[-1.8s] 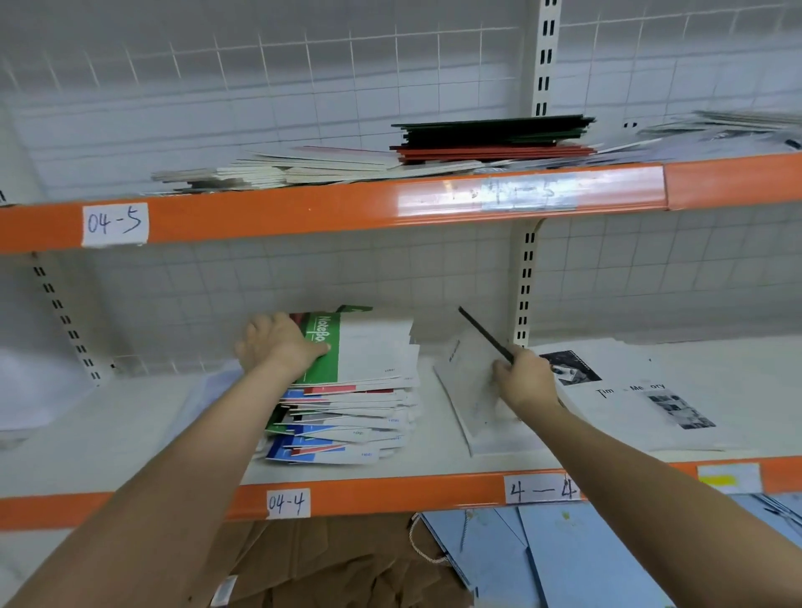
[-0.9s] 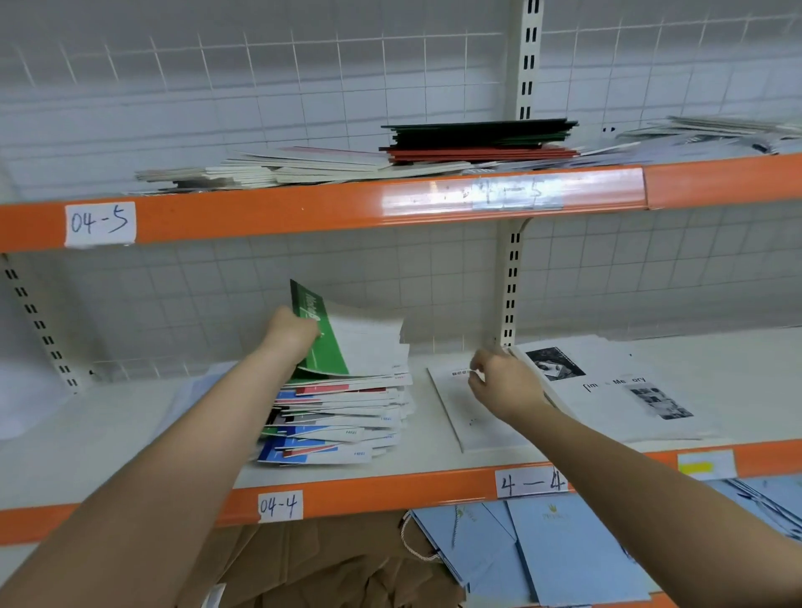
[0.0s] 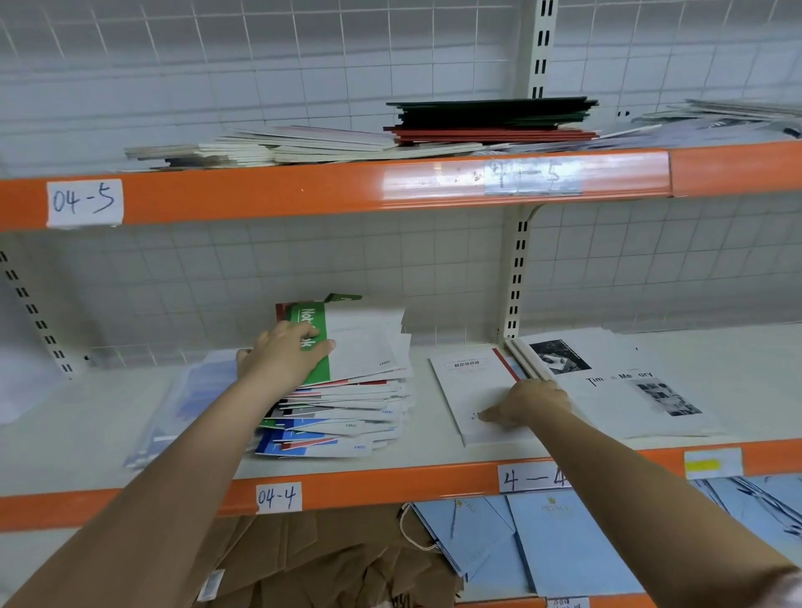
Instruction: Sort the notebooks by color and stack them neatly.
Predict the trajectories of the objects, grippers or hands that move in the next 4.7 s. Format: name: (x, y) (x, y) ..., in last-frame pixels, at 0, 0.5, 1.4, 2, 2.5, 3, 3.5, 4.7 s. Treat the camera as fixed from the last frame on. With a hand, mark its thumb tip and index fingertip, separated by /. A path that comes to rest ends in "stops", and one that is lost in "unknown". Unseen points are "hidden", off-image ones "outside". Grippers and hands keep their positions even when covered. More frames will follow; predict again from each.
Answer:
red and white notebook: (477, 392) (477, 392) (437, 313) (361, 323) (346, 343) (343, 341) stops
left hand: (332, 337)/(317, 330) (329, 341)/(317, 332) (438, 310)/(438, 326) (327, 300)/(326, 300) (299, 331)/(266, 320) (279, 324)/(278, 332) (316, 331)/(301, 319) (313, 327)/(303, 326)
right hand: (477, 411)/(534, 391) (475, 416)/(535, 390) (467, 329)/(454, 316) (494, 377)/(509, 393) (460, 428)/(525, 397) (479, 425)/(550, 393) (481, 423)/(550, 391) (517, 388)/(522, 378)

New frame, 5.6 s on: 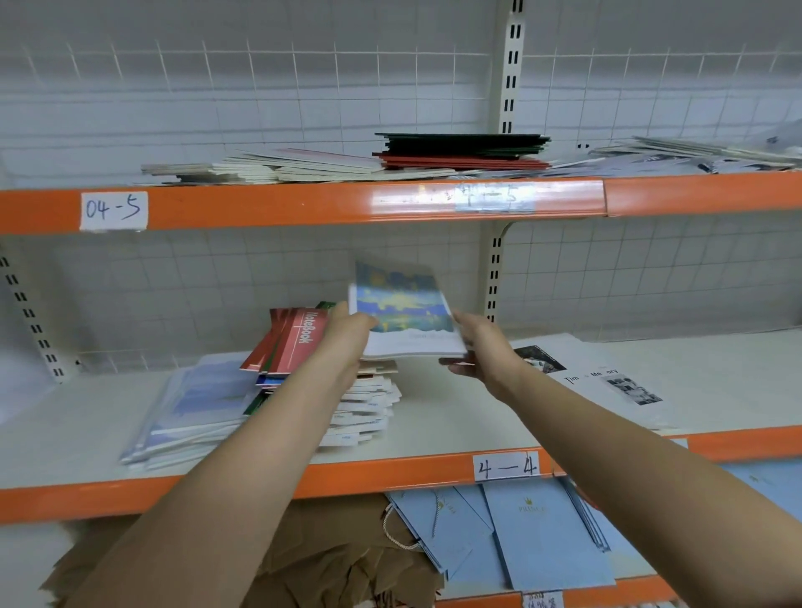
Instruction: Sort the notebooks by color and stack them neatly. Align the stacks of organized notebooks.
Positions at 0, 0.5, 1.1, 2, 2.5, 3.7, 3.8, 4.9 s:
notebook with blue sky picture: (403, 308) (198, 321) (217, 387) (210, 374) stops
stack of white Time & Memory notebooks: (591, 380) (591, 380) (591, 380) (591, 380) (591, 380) (576, 384) stops
left hand: (373, 326)/(365, 310) (160, 332)/(165, 333) (187, 395)/(152, 394) (401, 311)/(397, 322) (458, 327)/(452, 328) (533, 363)/(536, 374) (532, 361)/(531, 376) (535, 361)/(523, 370)
right hand: (451, 314)/(447, 322) (426, 342)/(431, 350) (429, 358)/(432, 365) (435, 355)/(439, 360) (489, 347)/(489, 352) (587, 354)/(602, 381) (584, 354)/(597, 381) (573, 352)/(586, 373)

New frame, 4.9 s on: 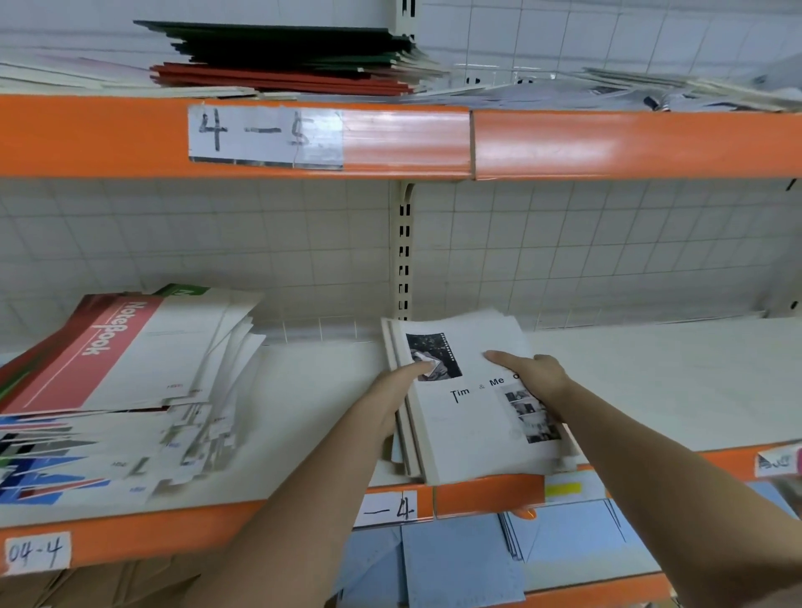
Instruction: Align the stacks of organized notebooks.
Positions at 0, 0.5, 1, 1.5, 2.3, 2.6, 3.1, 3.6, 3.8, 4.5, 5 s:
stack of white Time & Memory notebooks: (479, 395) (447, 334) (440, 327) (440, 335) (453, 331) (497, 369) (509, 396) (502, 398) (497, 393) stops
bundle of notebooks with red and white top cover: hidden hidden hidden hidden hidden hidden hidden hidden hidden (153, 350) (133, 332)
left hand: (438, 365)/(429, 373) (415, 316)/(392, 314) (410, 311)/(389, 303) (414, 262)/(372, 251) (419, 322)/(405, 338) (452, 334)/(430, 363) (464, 373)/(433, 382) (447, 367)/(429, 370) (405, 340)/(388, 357) (98, 321)/(106, 356) (95, 326)/(102, 320)
right hand: (485, 355)/(505, 376) (485, 289)/(512, 296) (509, 273)/(491, 281) (527, 241)/(506, 247) (532, 265)/(498, 280) (520, 314)/(526, 331) (517, 358)/(534, 371) (499, 342)/(514, 330) (436, 334)/(441, 333) (193, 310)/(191, 361) (143, 319)/(174, 339)

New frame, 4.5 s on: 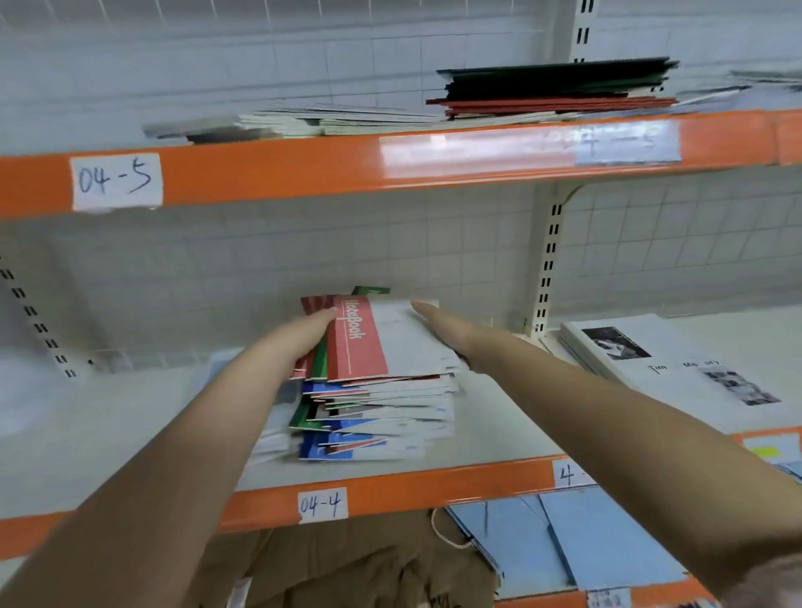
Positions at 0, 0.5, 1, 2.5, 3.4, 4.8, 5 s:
bundle of notebooks with red and white top cover: (382, 338) (361, 323) (451, 281) (561, 344) (533, 358) (548, 411) (548, 411)
left hand: (341, 315)/(343, 345) (342, 319)/(335, 316) (419, 268)/(394, 269) (492, 279)/(494, 290) (493, 338)/(492, 368) (495, 321)/(476, 321) (399, 281)/(380, 291)
right hand: (413, 303)/(414, 347) (385, 311)/(395, 329) (463, 276)/(464, 272) (556, 273)/(553, 284) (547, 331)/(541, 334) (503, 326)/(509, 333) (449, 325)/(452, 336)

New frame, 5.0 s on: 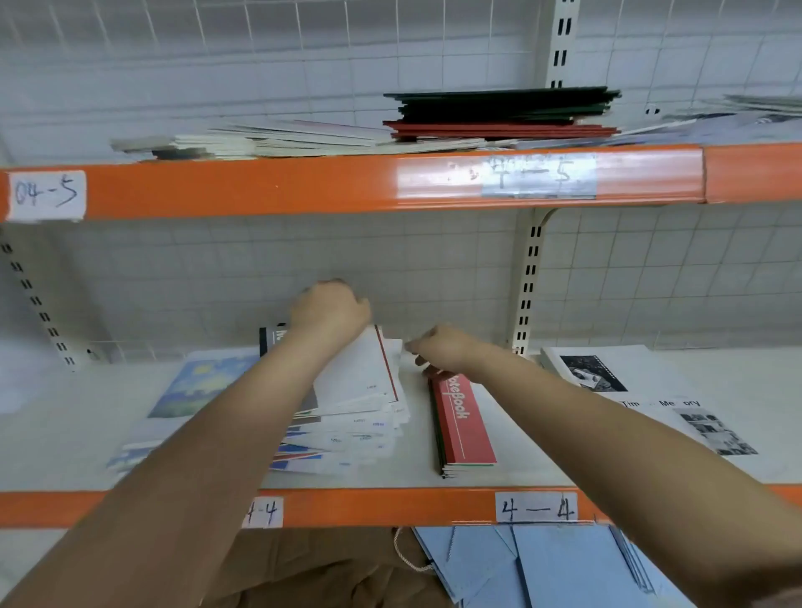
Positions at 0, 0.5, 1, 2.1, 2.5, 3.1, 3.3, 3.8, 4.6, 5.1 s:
bundle of notebooks with gray and white top cover: (343, 375) (327, 368) (326, 351) (501, 339) (512, 340) (513, 341) (509, 340) (497, 380) (495, 402) (495, 401)
left hand: (356, 296)/(339, 305) (312, 349)/(287, 353) (307, 325)/(282, 335) (477, 313)/(469, 305) (465, 266)/(462, 283) (494, 296)/(459, 308) (495, 339)/(453, 336) (465, 357)/(443, 375) (465, 378)/(468, 396) (467, 378)/(467, 395)
right hand: (407, 343)/(414, 354) (366, 344)/(380, 358) (359, 343)/(360, 346) (542, 278)/(537, 283) (555, 267)/(544, 285) (544, 275)/(525, 294) (514, 339)/(515, 336) (527, 356)/(526, 372) (491, 376)/(514, 396) (494, 372)/(511, 391)

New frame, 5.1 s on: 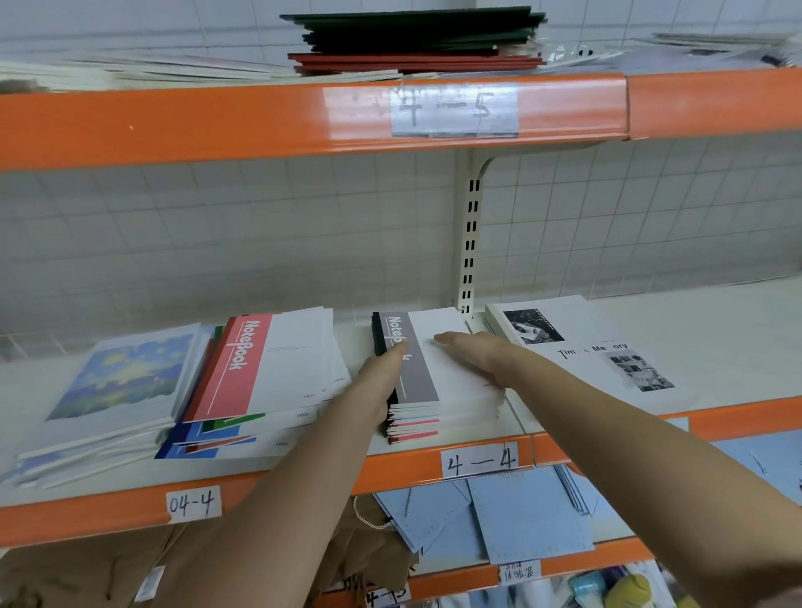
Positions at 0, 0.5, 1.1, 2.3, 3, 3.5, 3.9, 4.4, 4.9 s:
bundle of notebooks with gray and white top cover: (436, 362) (435, 360) (411, 364) stops
bundle of notebooks with red and white top cover: (269, 366) (269, 366) (269, 366) (254, 321) (236, 289) (224, 308) (230, 309) (380, 298) (433, 350)
left hand: (410, 342)/(412, 358) (412, 347)/(415, 366) (303, 270)/(290, 280) (254, 315)/(254, 318) (236, 262)/(232, 271) (232, 274)/(214, 277) (254, 305)/(239, 306) (344, 273)/(344, 292) (396, 339)/(388, 348)
right hand: (437, 333)/(456, 351) (429, 330)/(456, 350) (338, 303)/(350, 313) (304, 314)/(317, 301) (296, 298)/(294, 260) (285, 299)/(288, 284) (274, 298)/(292, 299) (427, 269)/(424, 274) (457, 325)/(463, 328)

